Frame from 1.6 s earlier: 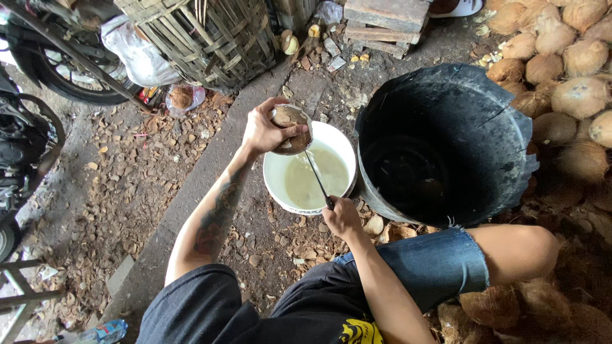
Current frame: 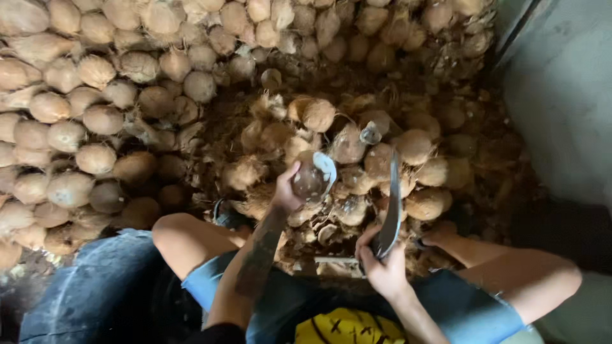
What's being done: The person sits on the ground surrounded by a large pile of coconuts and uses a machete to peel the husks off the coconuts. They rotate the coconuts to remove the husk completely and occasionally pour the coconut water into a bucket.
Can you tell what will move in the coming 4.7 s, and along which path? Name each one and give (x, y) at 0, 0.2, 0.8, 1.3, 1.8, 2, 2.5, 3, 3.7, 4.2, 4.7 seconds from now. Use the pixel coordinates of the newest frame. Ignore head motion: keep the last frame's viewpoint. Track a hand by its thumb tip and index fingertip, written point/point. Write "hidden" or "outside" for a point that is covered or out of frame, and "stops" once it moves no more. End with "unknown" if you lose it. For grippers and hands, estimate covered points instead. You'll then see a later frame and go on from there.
shelled coconut with white patches: (314, 176) (308, 184) (304, 191) (303, 192) (308, 192) (309, 195) (303, 195) (302, 187) (88, 176) (135, 288) (162, 276)
machete: (392, 208) (391, 206) (346, 210) (348, 197) (342, 201) (322, 215) (369, 140) (385, 125) hidden hidden hidden
left hand: (297, 164)/(314, 163) (290, 163)/(303, 164) (292, 164)/(295, 172) (278, 171)/(299, 176) (295, 183)/(299, 185) (296, 180)/(301, 183) (292, 181)/(299, 191) (290, 172)/(297, 173) (34, 184)/(77, 163) (106, 287)/(134, 280) (138, 270)/(160, 280)
right hand: (370, 241)/(370, 243) (371, 245)/(365, 249) (359, 251)/(362, 244) (356, 234)/(357, 230) (354, 238)/(353, 236) (337, 248)/(349, 237) (357, 177)/(371, 171) (370, 153)/(383, 144) (134, 190)/(88, 148) (143, 285)/(125, 274) (174, 264)/(169, 258)

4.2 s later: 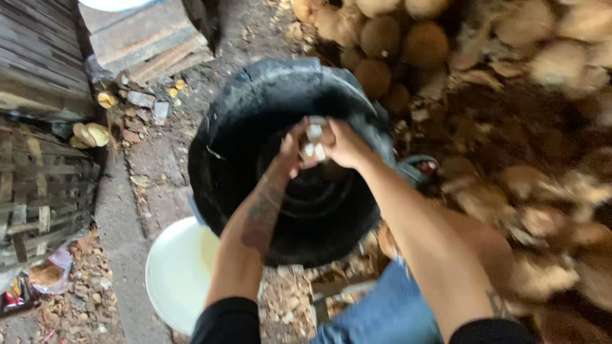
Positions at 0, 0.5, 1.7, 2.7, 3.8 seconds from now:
brown fibrous coconut: (554, 298) (554, 298) (554, 298) (535, 271) (524, 341)
left hand: (313, 118)/(318, 130) (322, 118)/(311, 135) (505, 38)/(496, 37) (539, 294)/(511, 261) (526, 278)/(533, 299)
right hand: (321, 151)/(324, 120) (338, 154)/(339, 140) outside outside outside

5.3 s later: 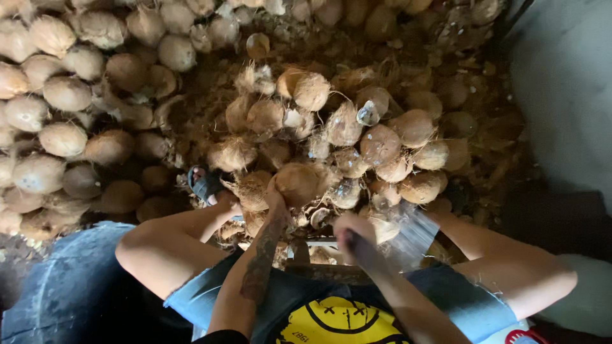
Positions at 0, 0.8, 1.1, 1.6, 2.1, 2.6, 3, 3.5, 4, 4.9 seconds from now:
machete: (406, 239) (392, 107) (391, 122) stops
brown fibrous coconut: (298, 185) (289, 177) (296, 179) (324, 206) (319, 194) (321, 216) (325, 219) (342, 214) (311, 199) (308, 192)
tuft of husk fibre: hidden hidden hidden hidden hidden (355, 207) (357, 216) (381, 179) (502, 100) (385, 68)
left hand: (277, 178)/(282, 175) (295, 168)/(292, 168) (300, 171)/(302, 170) (313, 182)/(328, 184) (307, 173)/(329, 168) (326, 182)/(337, 193) (330, 207)/(349, 213) (327, 221)/(359, 204) (288, 190)/(323, 180) (292, 192)/(309, 193)
right hand: (335, 241)/(341, 245) (380, 136)/(400, 125) (361, 155)/(379, 131) (336, 180)/(339, 203) (355, 165)/(334, 174) (403, 165)/(374, 198) (419, 176)/(384, 203) (432, 139)/(398, 164) (581, 116)/(562, 113) (399, 86)/(411, 84)

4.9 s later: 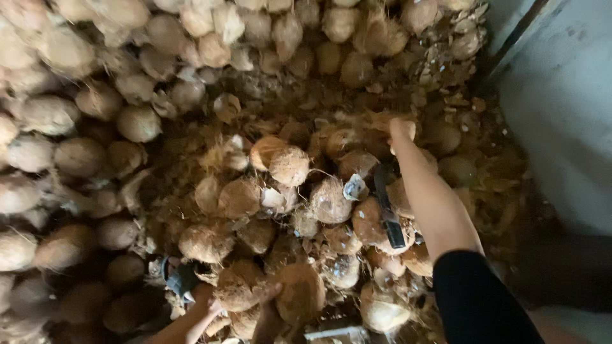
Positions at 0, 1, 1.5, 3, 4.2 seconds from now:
machete: (386, 203) (376, 336) outside outside outside
brown fibrous coconut: (299, 292) (289, 298) (279, 307) (282, 298) (281, 300)
left hand: (282, 288)/(302, 279) (252, 290)/(285, 274) (255, 292)/(277, 285) (257, 292)/(276, 282) (253, 296)/(278, 287)
right hand: (386, 144)/(400, 143) outside outside outside outside

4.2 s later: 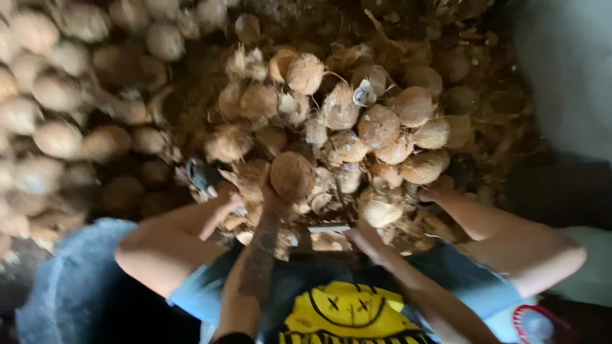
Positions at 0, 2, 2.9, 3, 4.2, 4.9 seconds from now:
machete: (330, 228) (402, 275) (348, 216) (440, 276) (403, 240) (321, 196)
left hand: (268, 168)/(290, 165) (273, 173)/(296, 173) (278, 170)/(290, 170) (285, 174)/(295, 175) (275, 163)/(296, 165) (269, 164)/(290, 169)
right hand: (342, 242)/(353, 253) (338, 245)/(340, 241) (345, 246)/(348, 254) (338, 236)/(349, 249) (346, 242)/(346, 250) (334, 221)/(343, 241)

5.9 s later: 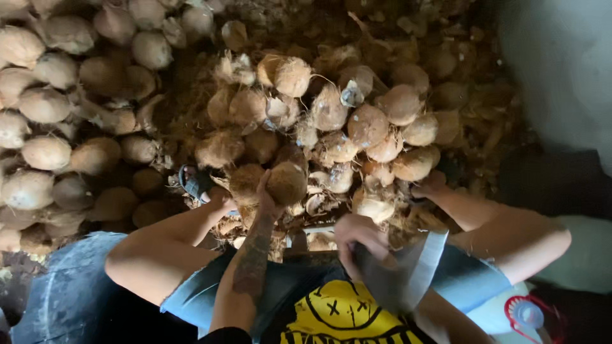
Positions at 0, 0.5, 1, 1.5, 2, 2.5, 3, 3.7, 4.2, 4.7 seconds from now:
machete: (406, 270) (396, 244) (392, 226) (412, 229) (368, 200) (350, 194) (324, 225) (344, 196) (330, 191) (337, 183)
brown fibrous coconut: (286, 183) (284, 180) (284, 176) (289, 182) (288, 183) (282, 173) (286, 170) (290, 172) (289, 175) (281, 169)
left hand: (268, 169)/(284, 169) (263, 166)/(281, 168) (261, 165)/(280, 163) (268, 172)/(287, 172) (264, 169)/(286, 163) (255, 159)/(281, 153) (262, 159)/(275, 177) (267, 164)/(285, 164) (262, 168)/(285, 163) (257, 153)/(281, 148)
right hand: (341, 234)/(336, 233) (327, 222)/(336, 237) (351, 235)/(353, 243) (355, 212)/(361, 223) (340, 239)/(341, 235) (338, 229)/(342, 240) (333, 238)/(340, 240) (336, 233)/(346, 252) (330, 230)/(334, 229) (336, 226)/(345, 213)

